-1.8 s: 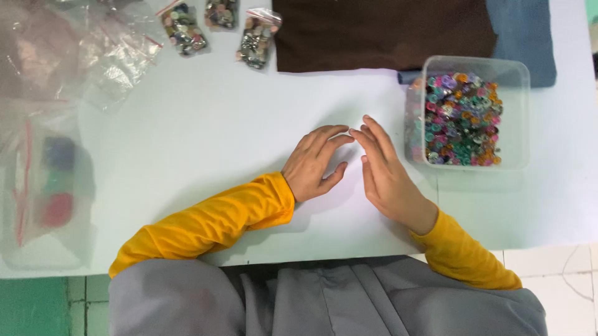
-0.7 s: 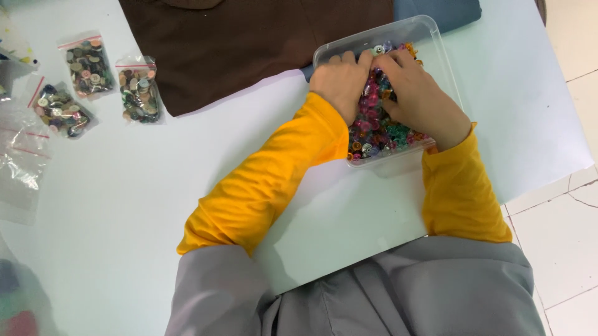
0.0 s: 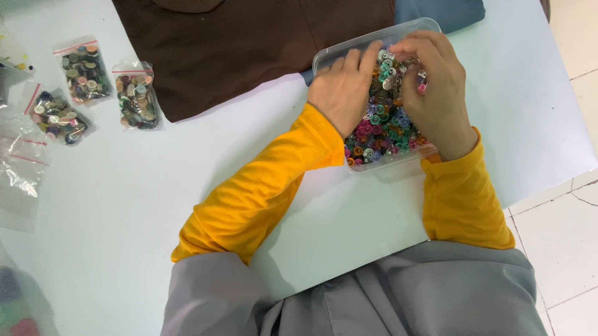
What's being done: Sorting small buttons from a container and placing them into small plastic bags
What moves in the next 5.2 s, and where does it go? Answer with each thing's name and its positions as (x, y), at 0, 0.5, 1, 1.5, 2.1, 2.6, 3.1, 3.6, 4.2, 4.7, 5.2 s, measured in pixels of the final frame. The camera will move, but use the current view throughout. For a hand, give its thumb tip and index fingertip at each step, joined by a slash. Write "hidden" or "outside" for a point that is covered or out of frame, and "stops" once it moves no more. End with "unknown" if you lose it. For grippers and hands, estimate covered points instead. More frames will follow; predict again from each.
green shell button: hidden hidden (376, 65) (342, 65) (220, 159) (215, 151) stops
green shell button: hidden hidden (398, 60) (398, 54) (252, 180) (242, 139) (240, 140) (241, 138) stops
left hand: (356, 74)/(376, 42) (360, 96)/(362, 77) (373, 72)/(375, 65) (339, 70)/(346, 60) (224, 159)/(217, 153) (218, 156)/(213, 145) (220, 158)/(212, 141) (280, 143)/(281, 131) (379, 112)/(372, 59) (369, 83)/(378, 52) (385, 86)/(391, 68)
right hand: (420, 70)/(393, 50) (389, 87)/(384, 66) (407, 62)/(401, 49) (395, 64)/(401, 50) (245, 187)/(241, 180) (231, 146)/(222, 140) (231, 151)/(222, 143) (335, 146)/(314, 146) (392, 88)/(374, 59) (394, 77)/(383, 70) (395, 78)/(382, 74)

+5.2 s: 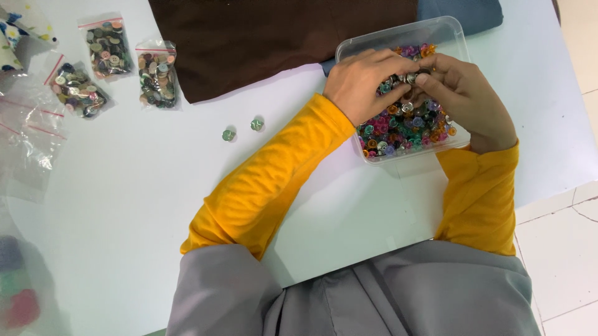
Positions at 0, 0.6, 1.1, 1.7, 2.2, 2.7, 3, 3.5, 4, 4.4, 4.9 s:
green shell button: (409, 78) (404, 75) (400, 69) (280, 98) (225, 175) (248, 167) (250, 157) (245, 149) (245, 152) (242, 154) (240, 151)
brown-backed shell button: (422, 75) (421, 74) (417, 67) (420, 68) (303, 173) (277, 149) (281, 146) (282, 138) (280, 136) (277, 136) (269, 139)
left hand: (407, 84)/(415, 67) (401, 83)/(407, 69) (395, 77)/(400, 66) (285, 104)/(277, 96) (219, 181)/(215, 174) (241, 168)/(235, 170) (242, 161)/(234, 163) (238, 159)/(234, 155) (237, 160)/(233, 154) (238, 163)/(229, 154) (339, 144)/(334, 131)
right hand: (419, 77)/(405, 72) (408, 85)/(413, 69) (423, 61)/(417, 73) (422, 70)/(414, 73) (282, 192)/(274, 180) (257, 155)/(256, 155) (257, 158)/(254, 153) (261, 152)/(257, 151) (260, 150)/(256, 150) (261, 155)/(255, 149) (360, 108)/(346, 109)

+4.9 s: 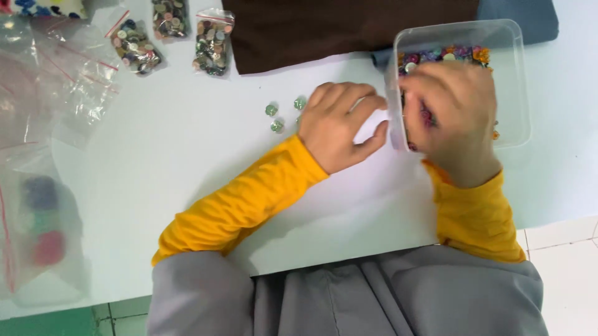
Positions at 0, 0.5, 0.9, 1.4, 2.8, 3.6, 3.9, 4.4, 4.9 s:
green shell button: hidden hidden hidden hidden (421, 68) (214, 132) (236, 135) (240, 136) (243, 134)
green shell button: hidden hidden hidden (447, 68) (454, 68) (238, 120) (239, 113) stops
left hand: (386, 120)/(383, 106) (411, 91)/(423, 64) (417, 90)/(427, 68) (424, 81)/(437, 70) (416, 70)/(429, 64) (212, 134)/(214, 129) (236, 138)/(235, 133) (244, 140)/(239, 129) (246, 141)/(239, 127)
right hand: (416, 84)/(401, 84) (444, 87)/(439, 75) (448, 75)/(445, 75) (458, 62)/(452, 62) (460, 71)/(468, 69) (233, 122)/(228, 115) (237, 111)/(235, 111) (237, 114)/(237, 114) (246, 119)/(244, 110)

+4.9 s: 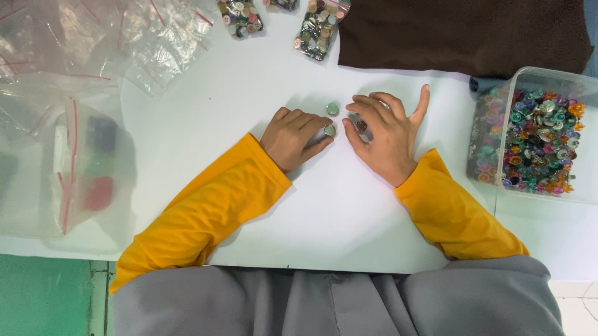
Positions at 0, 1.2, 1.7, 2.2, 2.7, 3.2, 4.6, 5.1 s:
green shell button: hidden (362, 128) (363, 129) (363, 134) (343, 128) (298, 103) stops
green shell button: (330, 130) (330, 130) (331, 129) (328, 129) (279, 110) (257, 102) (264, 101) (264, 101)
left hand: (330, 138)/(329, 122) (328, 135)/(329, 126) (330, 135)/(330, 125) (325, 134)/(325, 125) (282, 120)/(278, 108) (258, 109)/(254, 99) (300, 145)/(301, 129) (360, 165)/(365, 158)
right hand: (343, 117)/(347, 108) (363, 131)/(364, 126) (362, 131)/(366, 125) (360, 136)/(363, 129) (347, 134)/(347, 135) (292, 110)/(297, 111) (385, 127)/(404, 110) (421, 156)/(435, 148)

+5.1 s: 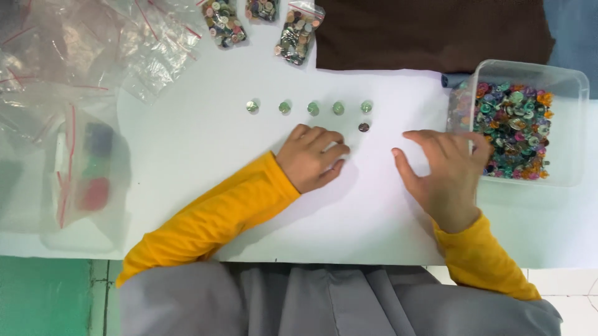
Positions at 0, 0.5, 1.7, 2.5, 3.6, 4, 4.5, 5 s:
green shell button: hidden hidden hidden hidden (539, 109) (538, 102) (527, 101) (518, 105)
green shell button: hidden hidden hidden hidden hidden hidden (512, 134) (557, 112)
left hand: (341, 158)/(345, 150) (478, 157)/(497, 111) (481, 118)/(505, 104) (501, 109)/(536, 83) (537, 113)/(534, 111) (535, 109)/(532, 109) (524, 108)/(550, 93) (522, 112)/(540, 99)
right hand: (396, 145)/(408, 137) (499, 167)/(517, 114) (552, 100)/(547, 84) (539, 105)/(539, 96) (563, 97)/(587, 90) (560, 105)/(573, 104) (520, 136)/(521, 125) (572, 108)/(578, 102)

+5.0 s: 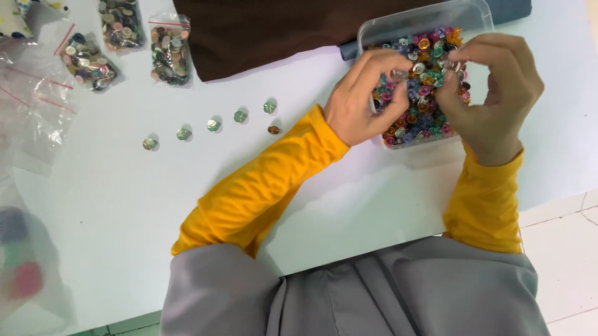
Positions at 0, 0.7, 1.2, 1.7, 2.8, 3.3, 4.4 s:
green shell button: (399, 74) (236, 150) (229, 145) (226, 145) (224, 140) stops
green shell button: (450, 64) (255, 137) (257, 133) stops
left hand: (400, 84)/(408, 66) (233, 154)/(227, 148) (221, 151)/(219, 146) (223, 155)/(219, 145) (401, 75)/(410, 45) (393, 73)/(407, 63) (400, 74)/(408, 71)
right hand: (452, 63)/(454, 55) (244, 142)/(246, 145) (246, 139)/(246, 138) (248, 146)/(248, 142) (428, 81)/(420, 56) (436, 76)/(430, 47) (443, 72)/(436, 63)

